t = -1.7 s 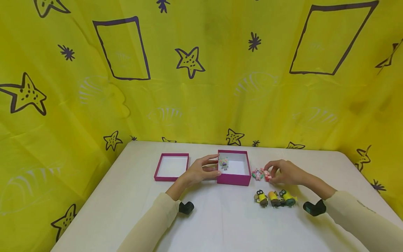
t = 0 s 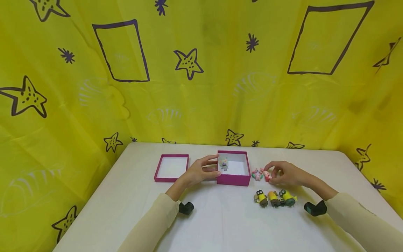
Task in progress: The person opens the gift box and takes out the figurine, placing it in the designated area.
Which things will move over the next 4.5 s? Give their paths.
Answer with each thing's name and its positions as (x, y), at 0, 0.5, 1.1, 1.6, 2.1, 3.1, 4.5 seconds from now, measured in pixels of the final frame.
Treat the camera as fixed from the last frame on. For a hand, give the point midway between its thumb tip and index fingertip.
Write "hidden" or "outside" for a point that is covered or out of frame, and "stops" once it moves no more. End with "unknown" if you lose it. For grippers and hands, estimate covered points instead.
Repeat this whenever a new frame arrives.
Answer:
right hand: (269, 178) (270, 175) (263, 161) (245, 155) (232, 160) (226, 166) (226, 167)

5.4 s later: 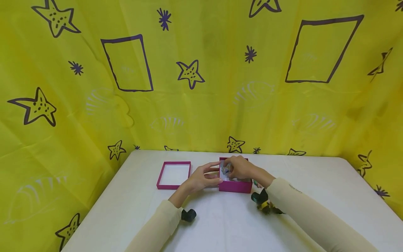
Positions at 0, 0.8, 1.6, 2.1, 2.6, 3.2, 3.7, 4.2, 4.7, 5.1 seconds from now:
cream and gray figurine: (227, 168) (230, 164) (236, 160) (250, 162) (265, 164) (276, 169) (279, 174) (277, 180) stops
right hand: (229, 173) (233, 167) (238, 165) (252, 166) (268, 168) (280, 172) (282, 178) (280, 183) stops

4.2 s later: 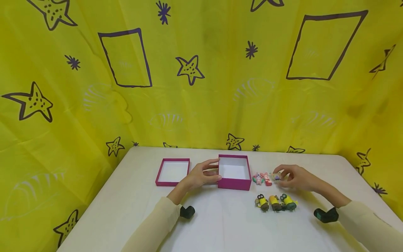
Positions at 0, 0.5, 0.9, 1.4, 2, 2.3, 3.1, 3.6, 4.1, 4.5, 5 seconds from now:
right hand: (279, 180) (277, 181) (277, 181) (277, 182) (277, 181) (278, 182) (282, 178) (279, 172) (267, 163) (254, 162) (237, 165)

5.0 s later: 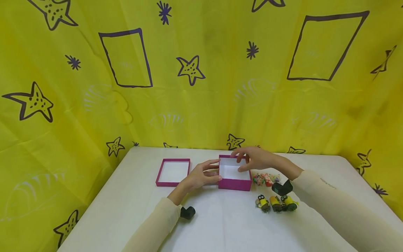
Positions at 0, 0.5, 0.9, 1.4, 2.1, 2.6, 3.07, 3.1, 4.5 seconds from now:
small light blue figurine: hidden hidden hidden hidden hidden (230, 175) (231, 171) (231, 171) (248, 158)
right hand: (238, 165) (231, 175) (231, 179) (230, 179) (233, 181) (234, 178) (235, 174) (235, 174) (251, 160)

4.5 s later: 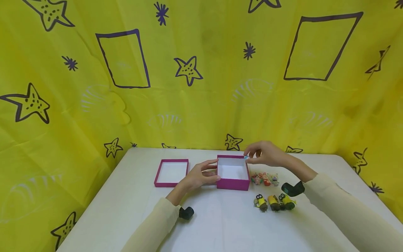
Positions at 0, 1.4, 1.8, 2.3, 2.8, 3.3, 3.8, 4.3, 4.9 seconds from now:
small light blue figurine: (246, 157) (255, 163) (253, 165) stops
right hand: (249, 160) (257, 165) (255, 167) (255, 166) (255, 167) (257, 166) (260, 161) (262, 162) (256, 162)

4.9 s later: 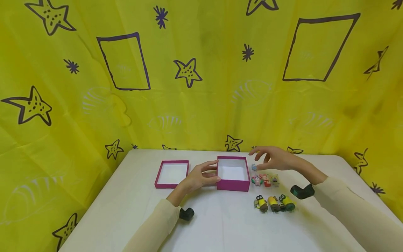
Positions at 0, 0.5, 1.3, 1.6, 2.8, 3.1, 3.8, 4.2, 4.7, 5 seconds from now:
right hand: (256, 163) (240, 166) (228, 177) (227, 179) (225, 180) (226, 180) (226, 180) (231, 177) (233, 174) (234, 172)

